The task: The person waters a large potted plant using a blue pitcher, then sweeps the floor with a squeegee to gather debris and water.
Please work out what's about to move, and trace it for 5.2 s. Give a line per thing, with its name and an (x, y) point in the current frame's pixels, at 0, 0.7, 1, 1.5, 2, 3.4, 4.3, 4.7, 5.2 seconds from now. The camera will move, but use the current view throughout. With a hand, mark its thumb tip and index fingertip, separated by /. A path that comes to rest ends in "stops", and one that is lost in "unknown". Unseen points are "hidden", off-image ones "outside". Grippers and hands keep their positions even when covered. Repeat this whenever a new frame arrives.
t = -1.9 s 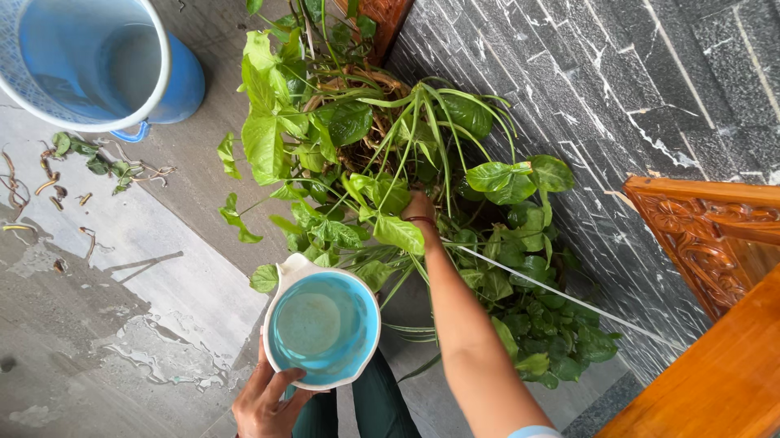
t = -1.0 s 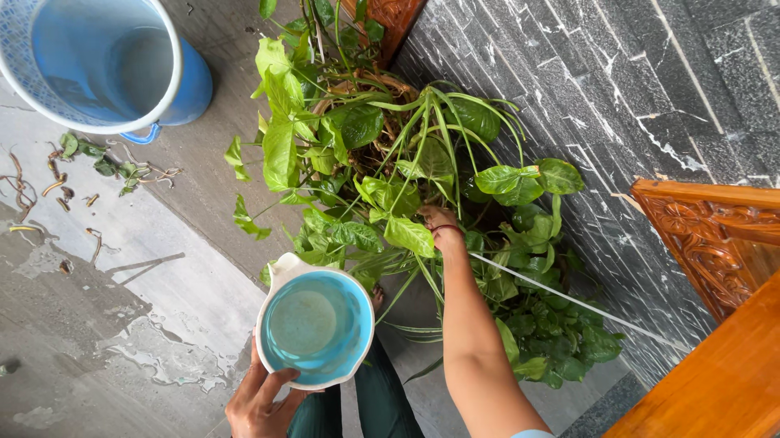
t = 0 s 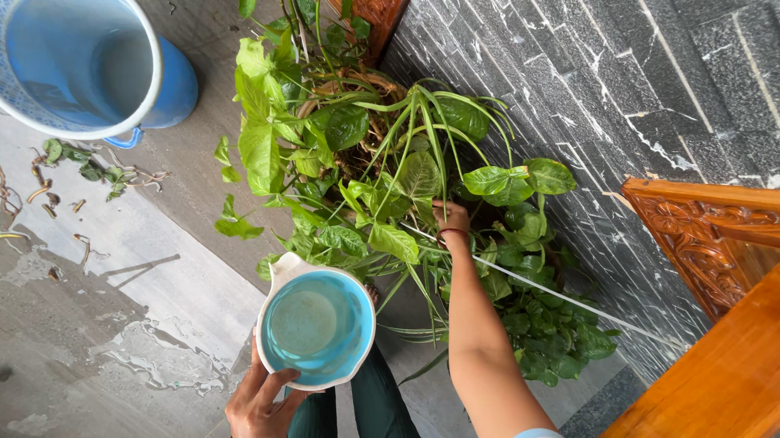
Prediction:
white and blue polka-dot pitcher: (316, 326) (316, 328) (311, 330) (296, 353) (273, 352) (343, 366) outside outside outside
left hand: (310, 387)/(293, 372) (311, 389)/(292, 374) (307, 393)/(288, 377) (291, 418)/(267, 403) (247, 420)/(233, 405) (334, 427)/(315, 409) outside outside outside
right hand: (435, 208)/(435, 199) (420, 209)/(428, 207) (462, 224)/(460, 228) (479, 244)/(479, 239) (49, 392)/(2, 353) (477, 257)/(476, 257) (432, 346)/(412, 314) (472, 359)/(467, 289) outside/(328, 346)

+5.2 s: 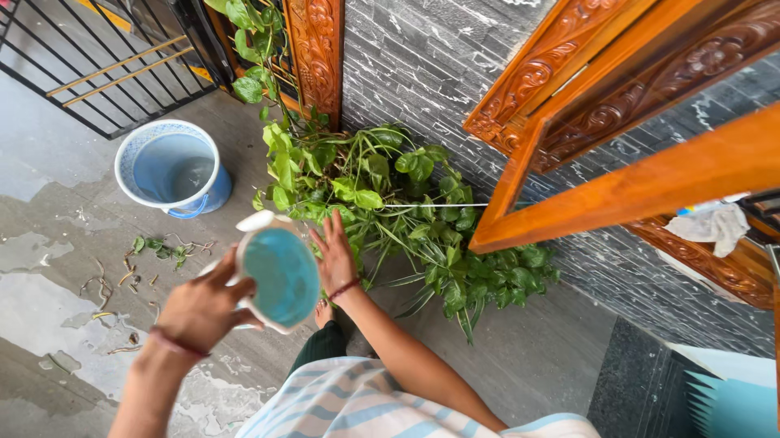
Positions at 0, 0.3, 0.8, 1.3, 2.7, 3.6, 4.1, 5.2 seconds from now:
white and blue polka-dot pitcher: (273, 274) (355, 264) (343, 283) (373, 333) (425, 355) (513, 335) (491, 325) (169, 398)
left hand: (265, 320)/(260, 285) (357, 297)/(357, 265) (329, 339)/(318, 317) (391, 363)/(397, 324) (505, 380)/(488, 363) (569, 366)/(560, 356) (485, 374)/(473, 352) outside/(158, 431)
right hand: (342, 227)/(341, 209) (418, 235)/(387, 227) (405, 213)/(402, 176) (438, 284)/(407, 281) (505, 321)/(463, 290) (539, 320)/(515, 304) (547, 250)/(536, 230) (437, 259)/(435, 252)

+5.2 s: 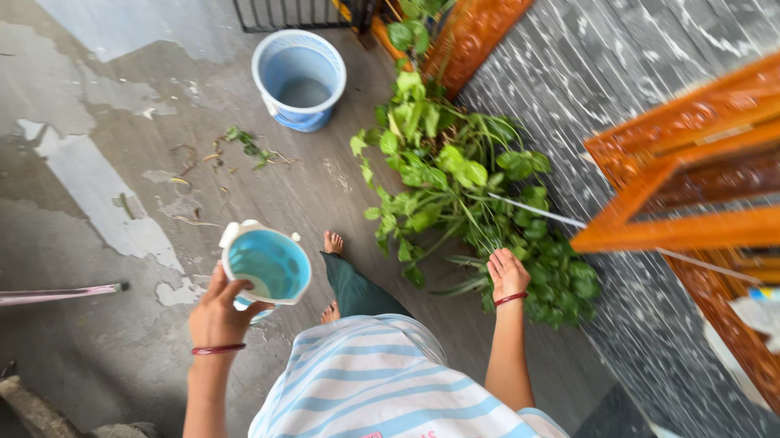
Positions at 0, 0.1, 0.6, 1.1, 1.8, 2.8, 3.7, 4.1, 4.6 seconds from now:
white and blue polka-dot pitcher: (264, 265) (262, 252) (281, 172) (314, 104) (301, 94) (304, 111) (294, 105) (356, 159) (476, 254)
blue plastic bucket: (299, 79) (299, 79) (299, 79) (299, 79) (297, 58) (301, 46) (297, 38) stops
left hand: (269, 305)/(248, 288) (265, 292)/(245, 272) (275, 199)/(263, 174) (274, 132)/(258, 109) (270, 103)/(259, 76) (276, 109)/(265, 78) (262, 108)/(270, 105) (316, 165)/(327, 147) (438, 262)/(456, 240)
right hand: (506, 249)/(502, 244) (479, 232)/(477, 227) (335, 186)/(313, 149) (330, 121)/(335, 111) (304, 107)/(313, 100) (311, 123)/(312, 118) (301, 127)/(304, 115) (355, 197)/(365, 175) (515, 328)/(515, 312)

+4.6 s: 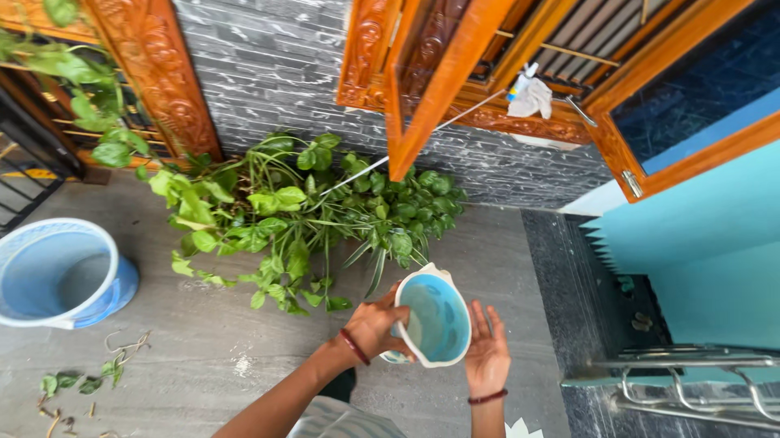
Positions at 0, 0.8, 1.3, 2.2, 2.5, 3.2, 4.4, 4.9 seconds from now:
white and blue polka-dot pitcher: (428, 319) (445, 235) (457, 258) (469, 270) (474, 247) (463, 303) (365, 422) (316, 304)
left hand: (411, 360)/(403, 325) (445, 280)/(437, 240) (470, 293)/(454, 263) (489, 304)/(468, 271) (493, 279)/(475, 251) (491, 328)/(462, 300) (409, 420)/(381, 393) (347, 358)/(314, 340)
right hand: (502, 323)/(489, 307) (491, 201)/(476, 189) (476, 233)/(461, 229) (484, 222)/(457, 222) (502, 207)/(471, 208) (462, 245)/(447, 241) (370, 321)/(357, 316) (360, 198)/(354, 168)

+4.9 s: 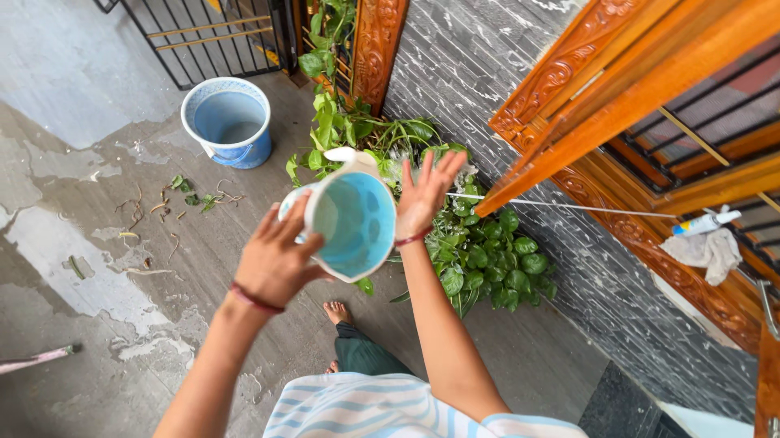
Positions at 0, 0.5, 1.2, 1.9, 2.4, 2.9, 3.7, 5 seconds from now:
white and blue polka-dot pitcher: (345, 221) (277, 279) (256, 117) (248, 181) (190, 168) (147, 128) (229, 99) (268, 139)
blue plastic bucket: (228, 120) (228, 120) (228, 120) (228, 120) (228, 120) (228, 120) (228, 120) (252, 101)
left hand: (333, 279)/(322, 243) (305, 306)/(306, 264) (322, 159)/(302, 107) (269, 210)/(242, 190) (199, 200)/(177, 182) (137, 153)/(115, 132) (201, 143)/(193, 143) (222, 99)/(226, 108)
right hand: (443, 179)/(462, 160) (344, 228)/(348, 212) (358, 48)/(370, 34) (391, 135)/(387, 136) (265, 168)/(251, 138) (188, 156)/(173, 131) (240, 112)/(247, 106) (275, 156)/(279, 154)

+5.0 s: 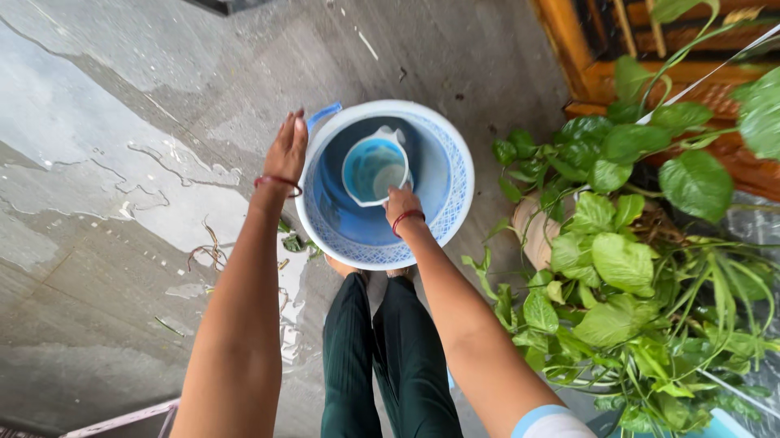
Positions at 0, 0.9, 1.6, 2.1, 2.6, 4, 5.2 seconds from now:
white and blue polka-dot pitcher: (375, 169) (364, 154) (359, 189) (372, 330) (307, 381) hidden hidden
blue plastic bucket: (384, 185) (380, 181) (356, 203) (376, 339) outside hidden hidden
left hand: (301, 124)/(299, 111) (319, 107)/(294, 99) (287, 299)/(295, 288) (269, 364)/(284, 337) (259, 414)/(309, 366) unknown
right hand: (384, 202)/(389, 193) (320, 284)/(332, 245) (361, 222)/(373, 225) (407, 312)/(416, 327) (300, 427)/(335, 398) unknown

